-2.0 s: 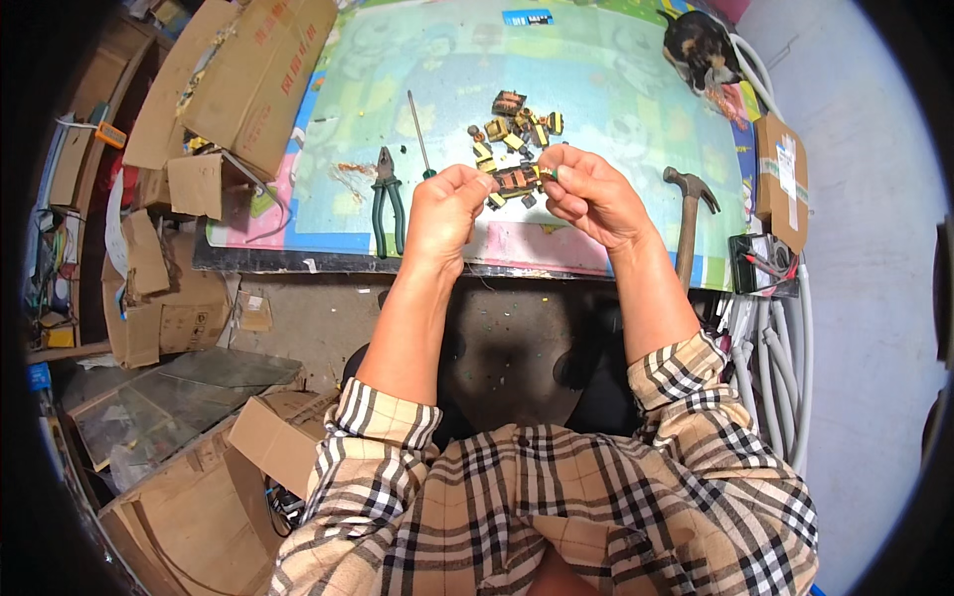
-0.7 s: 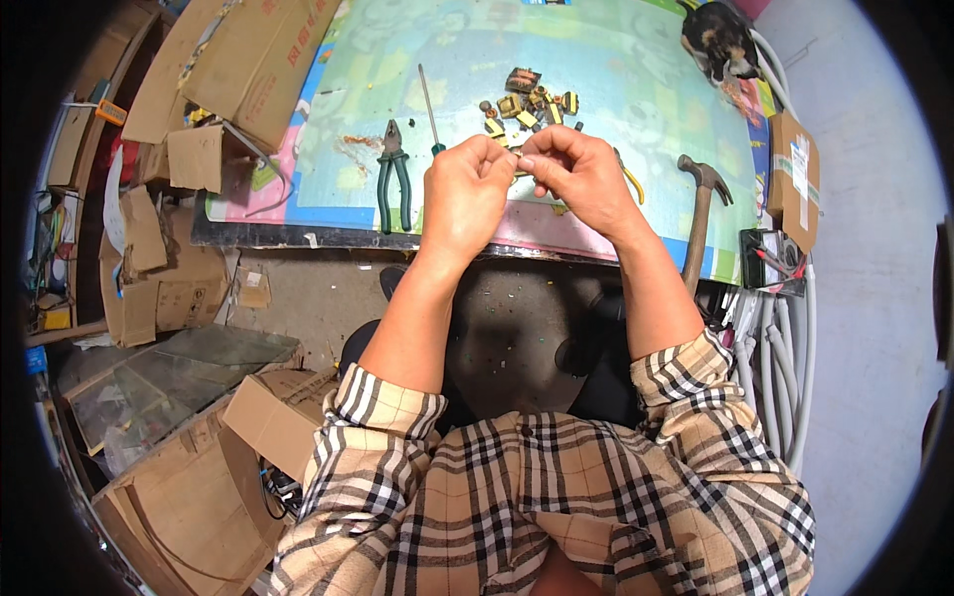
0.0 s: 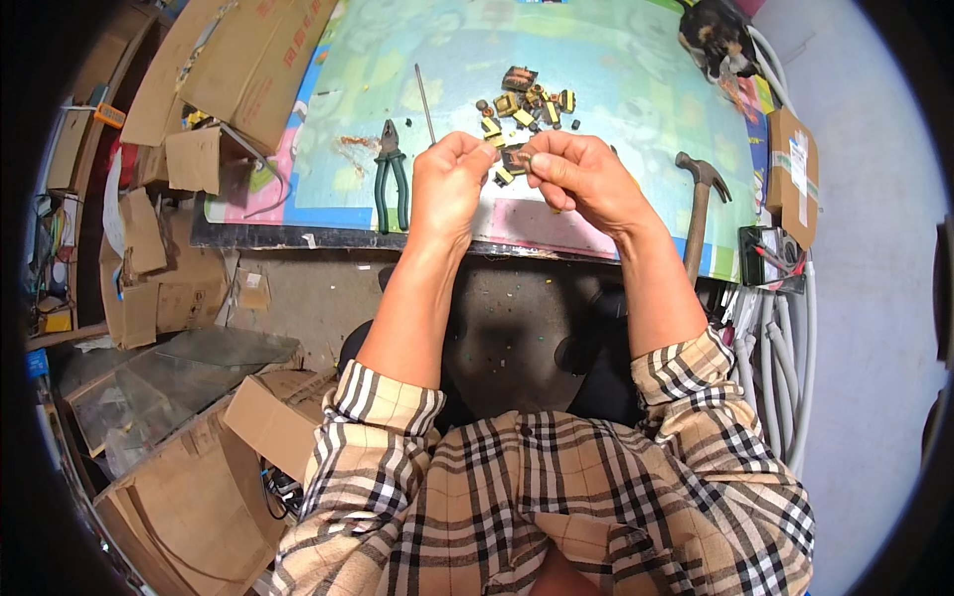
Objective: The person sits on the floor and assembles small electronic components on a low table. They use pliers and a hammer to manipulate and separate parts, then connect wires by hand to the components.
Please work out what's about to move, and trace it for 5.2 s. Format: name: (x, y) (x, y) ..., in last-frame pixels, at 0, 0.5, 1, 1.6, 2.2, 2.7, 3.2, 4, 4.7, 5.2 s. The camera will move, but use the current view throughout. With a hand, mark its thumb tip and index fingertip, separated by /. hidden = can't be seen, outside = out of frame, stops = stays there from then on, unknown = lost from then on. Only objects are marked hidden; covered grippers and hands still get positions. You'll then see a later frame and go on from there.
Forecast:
small green ring-core inductor: (528, 161) (540, 147) (531, 155) (522, 154) (531, 150) (530, 159) (524, 160) (534, 151) (537, 147) (563, 126)
thin copper wire: (508, 155) (496, 147) (498, 161) (516, 156) (525, 153) (525, 169) (521, 170) (520, 169) (522, 172) (521, 163)
left hand: (490, 144)/(493, 154) (469, 134)/(470, 145) (475, 165)/(477, 175) (516, 154)/(515, 157) (520, 158)/(517, 155) (523, 174)/(524, 176) (513, 175)/(510, 176) (505, 176)/(505, 177) (508, 179)/(505, 182) (491, 183)/(489, 187)
right hand: (531, 161)/(523, 169) (551, 144)/(537, 152) (535, 153)/(533, 158) (532, 151)/(526, 164) (543, 143)/(539, 168) (529, 155)/(529, 162) (528, 156)/(526, 165) (536, 146)/(527, 160) (540, 140)/(534, 155) (568, 119)/(555, 130)

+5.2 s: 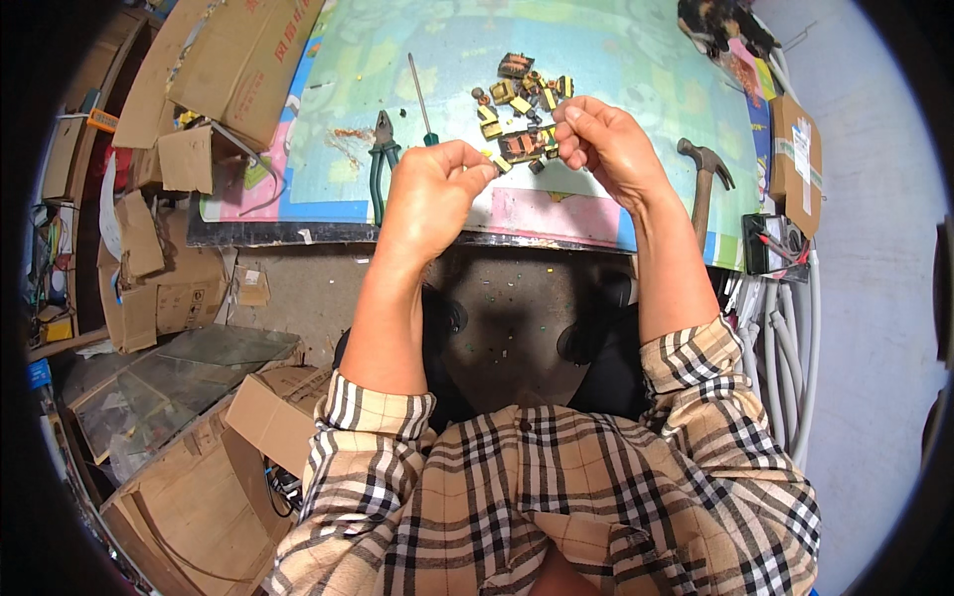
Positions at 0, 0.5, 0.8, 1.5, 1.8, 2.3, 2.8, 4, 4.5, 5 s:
small green ring-core inductor: (562, 113) (515, 150) (527, 141) (502, 145) (512, 148) (514, 143) (506, 143) (513, 138) (513, 152) (517, 150)
thin copper wire: (519, 152) (498, 152) (505, 154) (496, 149) (494, 141) (509, 149) (503, 151) (500, 152) (501, 164) (501, 162)
left hand: (488, 173)/(486, 177) (482, 156)/(483, 159) (490, 162)/(490, 165) (490, 151)/(490, 154) (475, 141)/(475, 144) (505, 156)/(501, 158) (507, 154)/(504, 150) (488, 157)/(485, 170) (493, 171)/(487, 185) (489, 168)/(485, 182)
right hand: (567, 105)/(554, 117) (522, 154)/(515, 145) (528, 142)/(523, 132) (507, 150)/(508, 147) (517, 149)/(519, 163) (526, 142)/(539, 144) (514, 147)/(525, 156) (519, 132)/(515, 140) (520, 146)/(509, 158) (518, 150)/(513, 158)

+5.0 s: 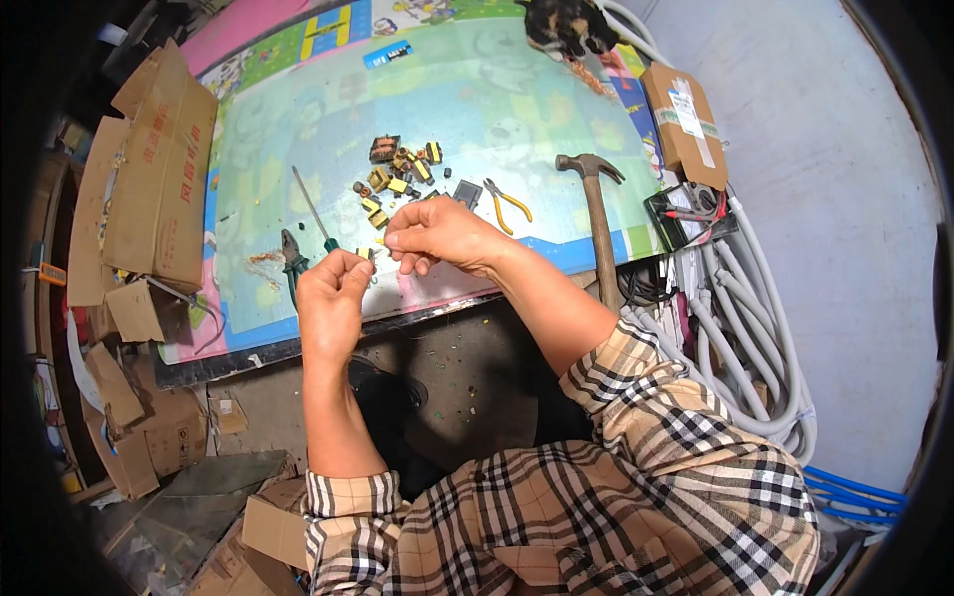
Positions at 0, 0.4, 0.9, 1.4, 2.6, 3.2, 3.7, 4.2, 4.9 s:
small green ring-core inductor: (388, 238) (388, 229) (394, 230) (403, 211) (377, 247) (370, 255) (375, 248) (383, 235) (387, 234)
left hand: (368, 264)/(369, 277) (362, 262)/(364, 276) (355, 263)/(358, 276) (355, 259)/(358, 270) (395, 260)/(383, 246) (364, 252)/(358, 273) (362, 249)/(368, 265) (360, 249)/(370, 264) (368, 254)/(373, 266)
right hand: (387, 239)/(388, 246) (395, 226)/(389, 235) (399, 230)/(397, 231) (408, 208)/(401, 205) (384, 235)/(378, 227) (377, 255)/(361, 250) (379, 243)/(371, 241) (387, 226)/(382, 225) (392, 225)/(384, 222)

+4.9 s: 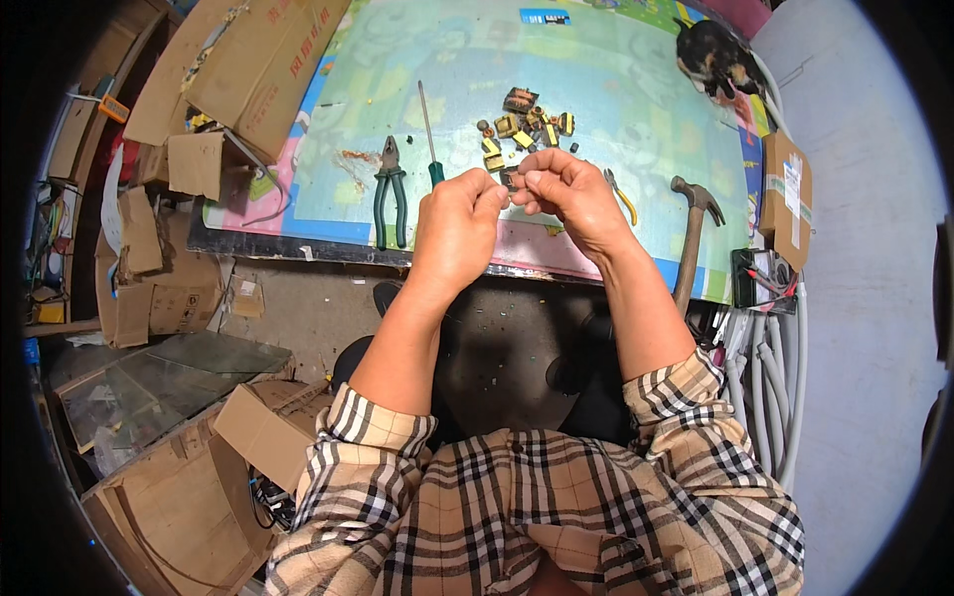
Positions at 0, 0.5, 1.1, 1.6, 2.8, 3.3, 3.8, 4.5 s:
small green ring-core inductor: (520, 180) (514, 181) (565, 166) (530, 189) (521, 190) (547, 192) (510, 190) (532, 187)
thin copper wire: (510, 189) (508, 190) (500, 174) (505, 190) (484, 188) (488, 183) (507, 195) (508, 187)
left hand: (497, 191)/(495, 205) (498, 190)/(494, 204) (460, 176)/(463, 196) (483, 189)/(479, 197) (454, 178)/(457, 198) (456, 182)/(451, 197) (505, 194)/(487, 210) (487, 186)/(474, 203)
right hand: (530, 173)/(520, 168) (520, 182)/(520, 188) (571, 155)/(549, 156) (530, 191)/(532, 188) (530, 190)/(519, 180) (544, 176)/(519, 161) (519, 192)/(511, 182) (535, 185)/(519, 180)

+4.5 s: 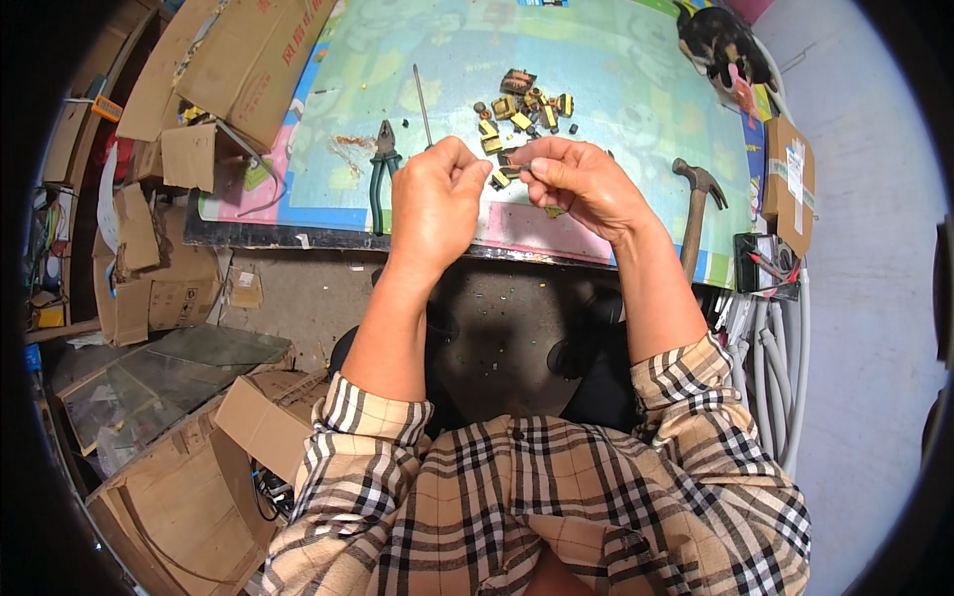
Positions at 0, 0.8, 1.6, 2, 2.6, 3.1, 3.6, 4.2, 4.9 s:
small green ring-core inductor: (531, 167) (533, 157) (534, 155) (567, 129) hidden hidden hidden hidden hidden
thin copper wire: (505, 167) (496, 162) (484, 157) (547, 185) (387, 110) (369, 132) (376, 129) (384, 125) (488, 268)
left hand: (484, 165)/(471, 183) (468, 163)/(461, 178) (445, 160)/(432, 173) (538, 227)/(523, 238) (373, 127)/(366, 145) (351, 121)/(350, 136) (475, 155)/(423, 120) (353, 111)/(370, 136) (440, 105)/(456, 136)
right hand: (533, 164)/(517, 160) (541, 155)/(534, 146) (542, 153)/(546, 142) (575, 127)/(581, 123) (529, 212)/(525, 215) (463, 244)/(473, 244) (489, 193)/(506, 216) (543, 149)/(543, 164) (461, 230)/(445, 208)

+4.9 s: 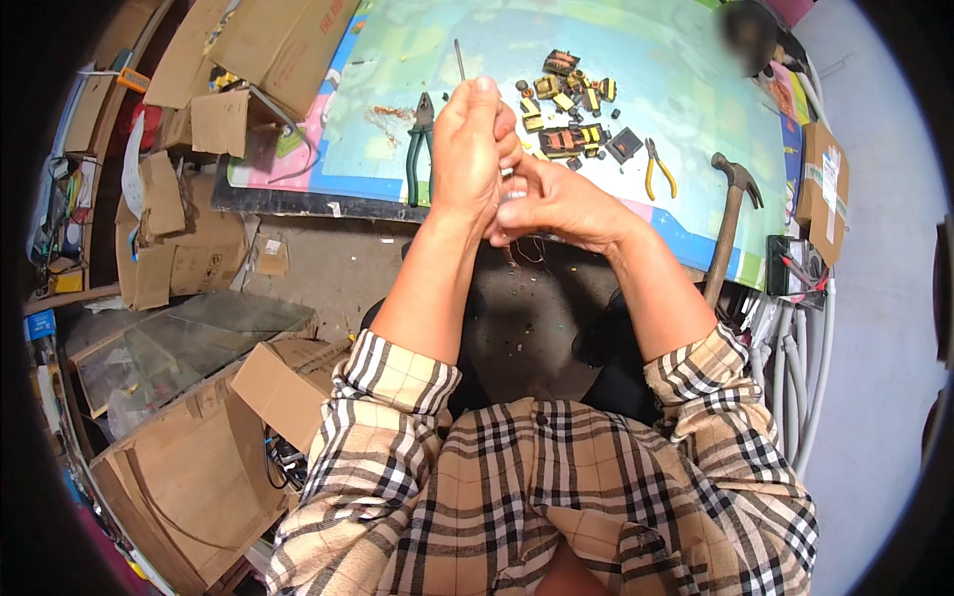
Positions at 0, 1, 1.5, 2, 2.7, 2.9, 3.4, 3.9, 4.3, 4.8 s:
thin copper wire: (522, 244) (593, 220) (620, 176) (547, 126) (555, 151) (558, 140) (527, 171) (558, 145) (467, 71) (546, 147)
left hand: (482, 78)/(496, 110) (604, 182)/(604, 194) (591, 186)/(591, 212) (532, 119)/(553, 125) (580, 148)/(579, 165) (552, 147)/(549, 163) (531, 165)/(513, 184) (551, 153)/(543, 161) (474, 99)/(487, 111) (547, 155)/(562, 169)
right hand: (497, 204)/(482, 182) (640, 104)/(641, 124) (668, 86)/(653, 102) (552, 127)/(550, 148) (566, 118)/(558, 126) (575, 124)/(570, 114) (535, 178)/(542, 167) (576, 128)/(577, 150) (531, 174)/(527, 192) (557, 132)/(554, 129)

